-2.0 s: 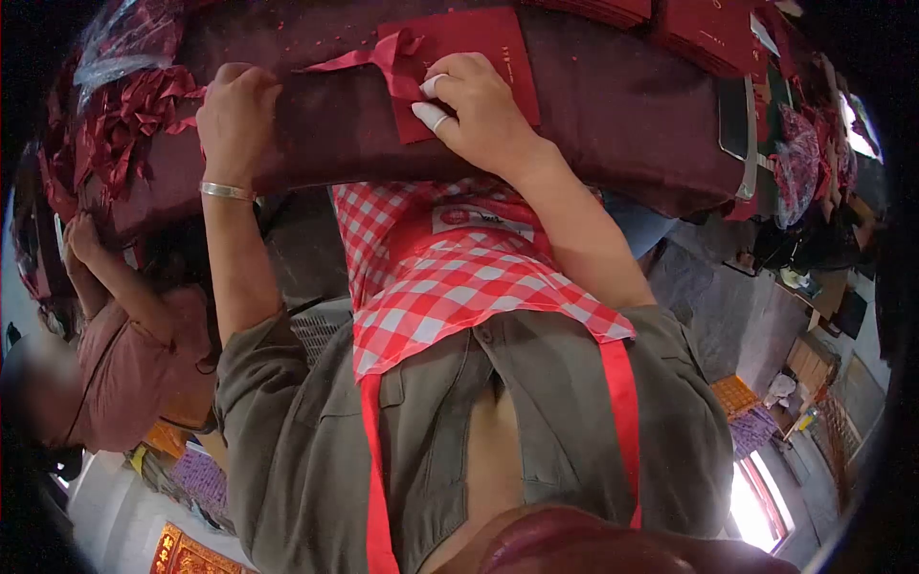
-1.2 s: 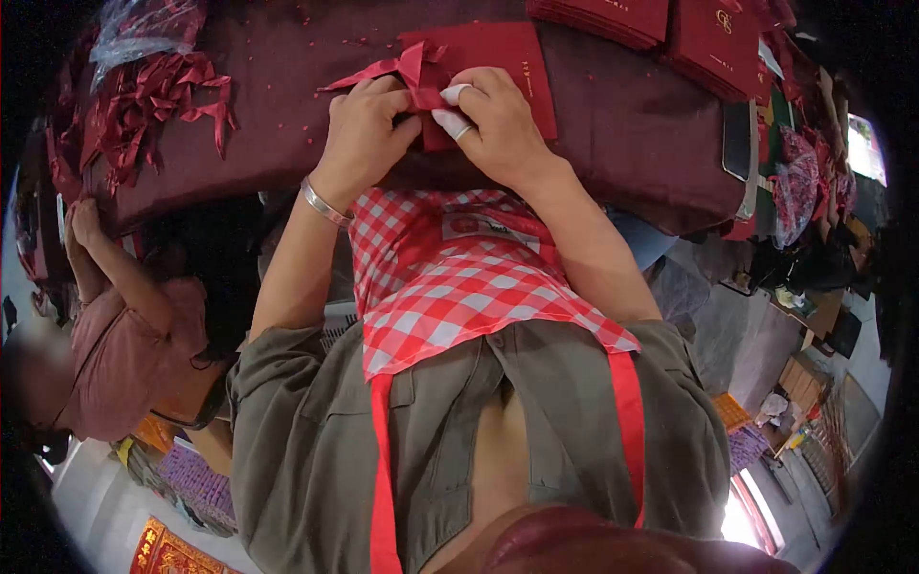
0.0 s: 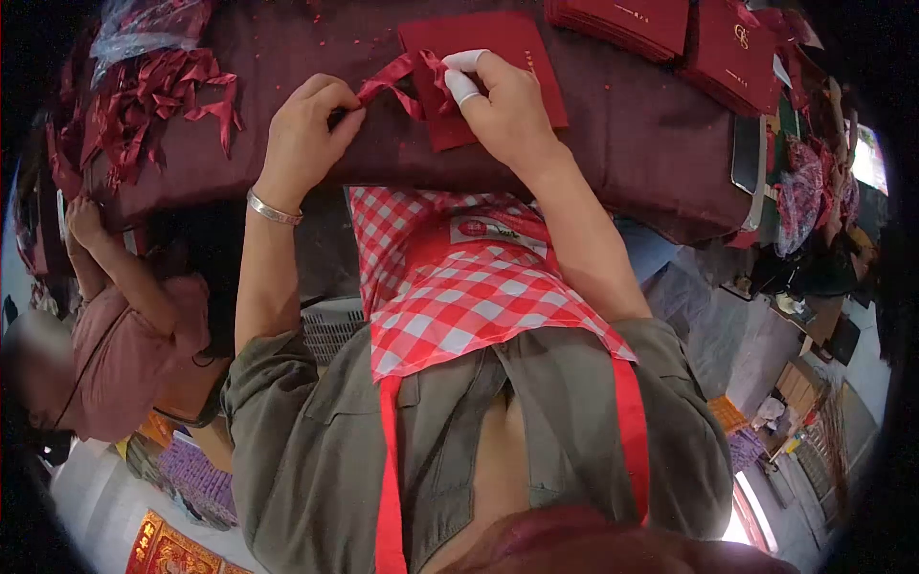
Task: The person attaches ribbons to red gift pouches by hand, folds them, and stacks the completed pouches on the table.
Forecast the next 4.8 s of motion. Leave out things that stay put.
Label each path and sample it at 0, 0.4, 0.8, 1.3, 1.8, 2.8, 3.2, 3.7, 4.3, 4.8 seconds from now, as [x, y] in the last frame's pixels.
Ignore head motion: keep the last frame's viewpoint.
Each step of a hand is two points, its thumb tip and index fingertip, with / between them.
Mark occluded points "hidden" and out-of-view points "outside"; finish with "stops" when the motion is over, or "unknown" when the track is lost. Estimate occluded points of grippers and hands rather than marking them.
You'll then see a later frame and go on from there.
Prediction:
red gift pouch with gold logo: [482, 77] [495, 74] [496, 77] [490, 77] [489, 80] [484, 82] [484, 104] [460, 116] [484, 93] [503, 106]
red satin ribbon: [416, 75] [412, 75] [409, 78] [409, 68] [407, 77] [425, 96] [412, 119] [342, 141] [381, 69] [423, 9]
red satin ribbon: [224, 108] [224, 108] [224, 108] [224, 108] [224, 108] [224, 108] [224, 108] [224, 112] [480, 177] [519, 174]
left hand: [356, 110]/[351, 102] [350, 114]/[343, 104] [360, 113]/[348, 103] [341, 78]/[331, 69] [360, 89]/[359, 80] [326, 123]/[324, 115] [321, 136]/[317, 131] [232, 141]/[224, 129] [461, 190]/[458, 178] [481, 78]/[440, 43]
right hand: [449, 81]/[446, 65] [439, 74]/[458, 32] [442, 70]/[462, 58] [463, 70]/[456, 57] [462, 71]/[458, 57] [464, 58]/[469, 39] [514, 181]/[493, 145] [555, 122]/[573, 63] [487, 202]/[484, 157] [758, 145]/[762, 120]

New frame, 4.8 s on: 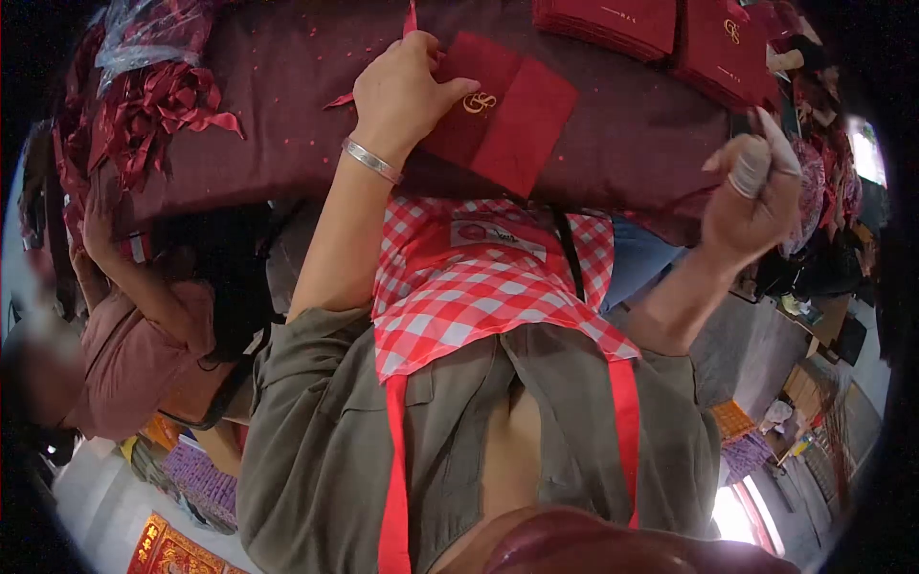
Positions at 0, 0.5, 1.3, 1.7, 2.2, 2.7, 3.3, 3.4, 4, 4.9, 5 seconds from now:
red satin ribbon: [411, 20] [354, 100] hidden hidden hidden hidden hidden hidden hidden [398, 104] [386, 66]
red satin ribbon: [508, 178] [537, 177] [534, 182] [532, 183] [531, 186] [529, 189] [530, 186] [530, 186] [516, 176] [481, 110] [482, 113]
left hand: [471, 85]/[430, 52] [467, 77]/[463, 64] [447, 78]/[451, 62] [440, 79]/[448, 61] [447, 69]/[450, 58] [444, 74]/[452, 62] [442, 75]/[448, 62] [443, 75]/[448, 60] [444, 77]/[451, 52] [385, 60]/[379, 45] [434, 96]/[421, 78]
right hand: [744, 137]/[748, 111] [508, 74]/[504, 58] [482, 86]/[485, 70] [474, 89]/[481, 70] [450, 93]/[458, 80] [478, 64]/[479, 62] [467, 78]/[473, 71] [466, 80]/[472, 71] [465, 67]/[470, 60] [488, 70]/[488, 56] [484, 74]/[484, 59]

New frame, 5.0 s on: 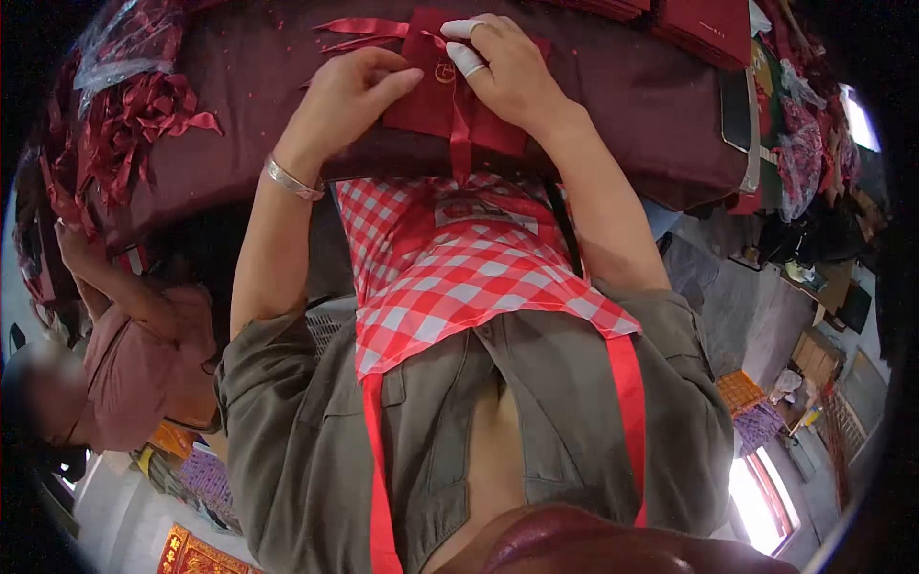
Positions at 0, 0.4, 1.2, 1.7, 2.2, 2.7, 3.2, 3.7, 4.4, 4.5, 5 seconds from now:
red gift pouch with gold logo: [464, 80] [464, 79] [461, 80] [460, 57] [460, 53] [469, 53] [456, 56] [451, 61] [437, 68] stops
red satin ribbon: [352, 46] [356, 44] [363, 41] [346, 34] [350, 44] [364, 43] [343, 70] [348, 67] [340, 94] stops
red satin ribbon: [459, 86] [457, 87] [456, 90] [459, 64] [456, 30] [463, 22] [447, 20] [449, 75] [421, 83] stops
left hand: [406, 72]/[392, 56] [401, 54]/[389, 39] [405, 94]/[411, 87] [391, 84]/[399, 72] [400, 91]/[404, 76] [402, 93]/[405, 72] [391, 97]/[394, 79] [384, 105]/[383, 93] [301, 121]/[294, 113] [297, 121]/[292, 112] [301, 91]/[298, 81]
right hand: [455, 44]/[454, 30] [453, 48]/[453, 30] [467, 48]/[463, 23] [477, 187]/[461, 177] [424, 85]/[423, 72] [422, 92]/[423, 83] [414, 90]/[421, 79] [431, 100]/[444, 42] [417, 113]/[433, 43] stops

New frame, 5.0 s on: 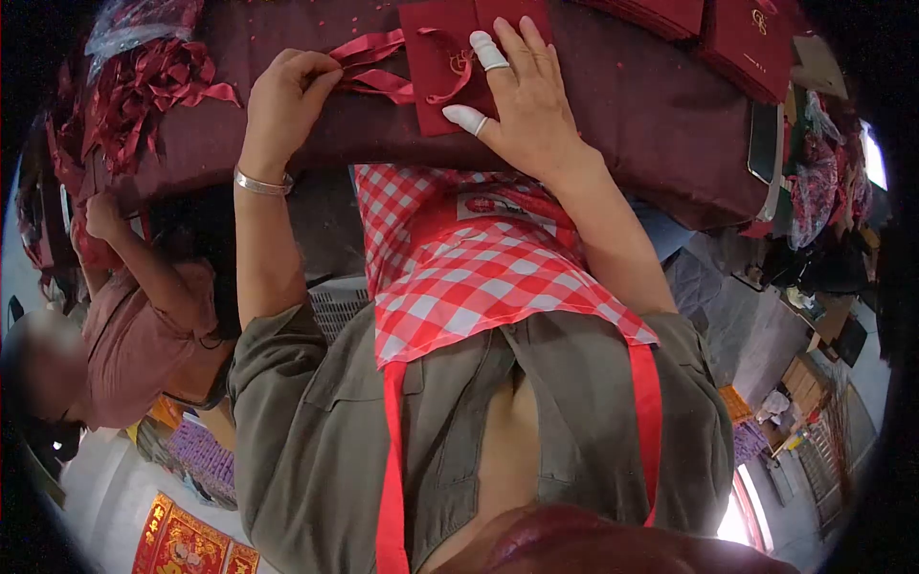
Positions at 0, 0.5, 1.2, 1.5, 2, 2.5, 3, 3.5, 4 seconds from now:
red gift pouch with gold logo: [480, 62] [481, 63] [481, 67] [440, 85] [437, 15] [440, 12] [450, 7] stops
red satin ribbon: [373, 73] [374, 79] [367, 72] [325, 88] outside outside stops
red satin ribbon: [464, 75] [463, 74] [421, 71] [378, 92] outside outside outside outside outside
red satin ribbon: [218, 92] [218, 92] [218, 92] [218, 92] [214, 95] [229, 84] [473, 113] [448, 91] [413, 89]
left hand: [332, 69]/[329, 58] [345, 89]/[346, 78] [311, 91]/[307, 85] [248, 100]/[249, 93] [219, 102]/[205, 96] [233, 84]/[226, 81] [480, 52]/[487, 43] outside outside
right hand: [450, 110]/[479, 34] [453, 111]/[477, 43] [454, 151]/[465, 59] [447, 150]/[435, 98] [473, 16]/outside [450, 100]/[448, 66] [518, 81]/[522, 56] [497, 104]/[501, 95] [460, 103]/[464, 91]

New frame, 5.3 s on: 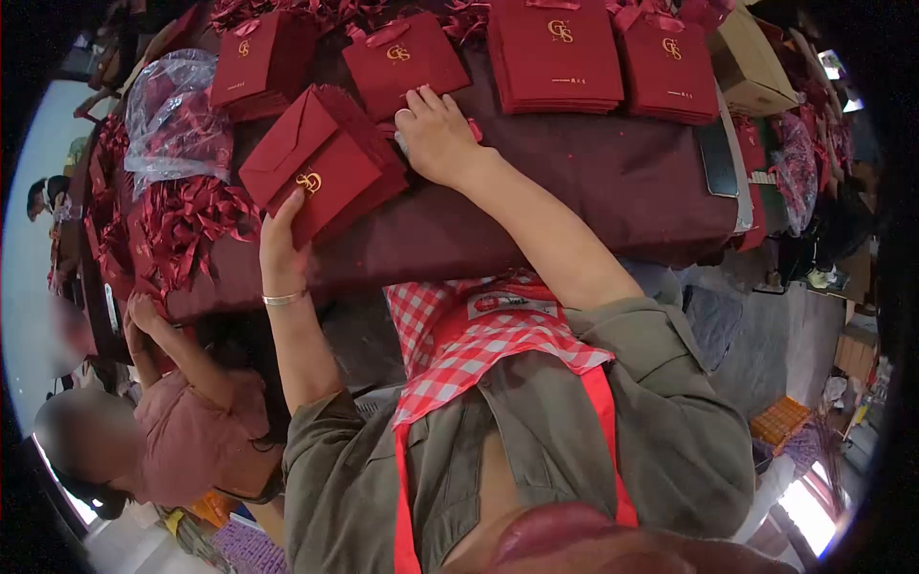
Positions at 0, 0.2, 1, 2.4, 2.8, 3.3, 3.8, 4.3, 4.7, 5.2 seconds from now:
red gift pouch with gold logo: [405, 65] [413, 94] stops
red satin ribbon: [431, 129] [388, 134] [535, 154] hidden hidden [531, 267] [532, 267] [523, 238] [516, 216] [507, 189]
red gift pouch with gold logo: hidden hidden [278, 168] [471, 203] [475, 196] [477, 198] [474, 196] [477, 197] [479, 199] [520, 210]
left hand: [296, 191]/[292, 174] [289, 186]/[279, 170] [246, 168]/[243, 164] [424, 192]/[414, 175] [445, 173]/[440, 155] [435, 183]/[428, 172] [437, 184]/[431, 173] [435, 181]/[428, 169] [423, 179]/[426, 163] [464, 178]/[464, 169]
right hand: [404, 135]/[407, 119] [410, 137]/[413, 123] [654, 181]/[664, 158] [482, 233]/[482, 218] [484, 236]/[484, 223] [467, 183]/[464, 171] [452, 178]/[450, 170] [445, 174]/[443, 165] [446, 174]/[449, 166] [504, 199]/[501, 152]

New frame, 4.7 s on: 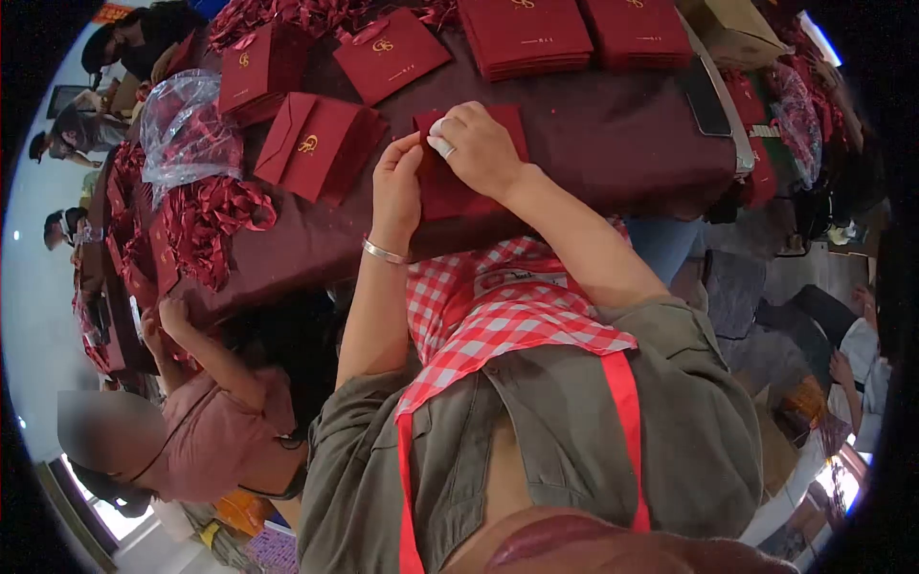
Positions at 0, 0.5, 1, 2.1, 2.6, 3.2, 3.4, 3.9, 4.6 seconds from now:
red satin ribbon: [507, 171] [496, 148] [485, 125] [498, 132] [494, 122] [482, 115] [488, 113] stops
red gift pouch with gold logo: [471, 161] [512, 166] [504, 146] [497, 144] [502, 143] [498, 142] [498, 145] [501, 146] [507, 144]
left hand: [417, 149]/[418, 135] [454, 143]/[453, 136] [445, 125]/[425, 107] [458, 158]/[441, 139] [461, 160]/[442, 141] [457, 169]/[456, 162] [453, 165]/[455, 168] [458, 168]/[459, 171] [470, 184]/[475, 172]
right hand: [435, 140]/[438, 133] [493, 156]/[486, 115] [493, 142]/[492, 103] [596, 212]/[578, 201] [496, 167]/[486, 149] [490, 142]/[487, 135] [485, 158]/[482, 148] [481, 172]/[481, 167] [487, 179]/[490, 175]

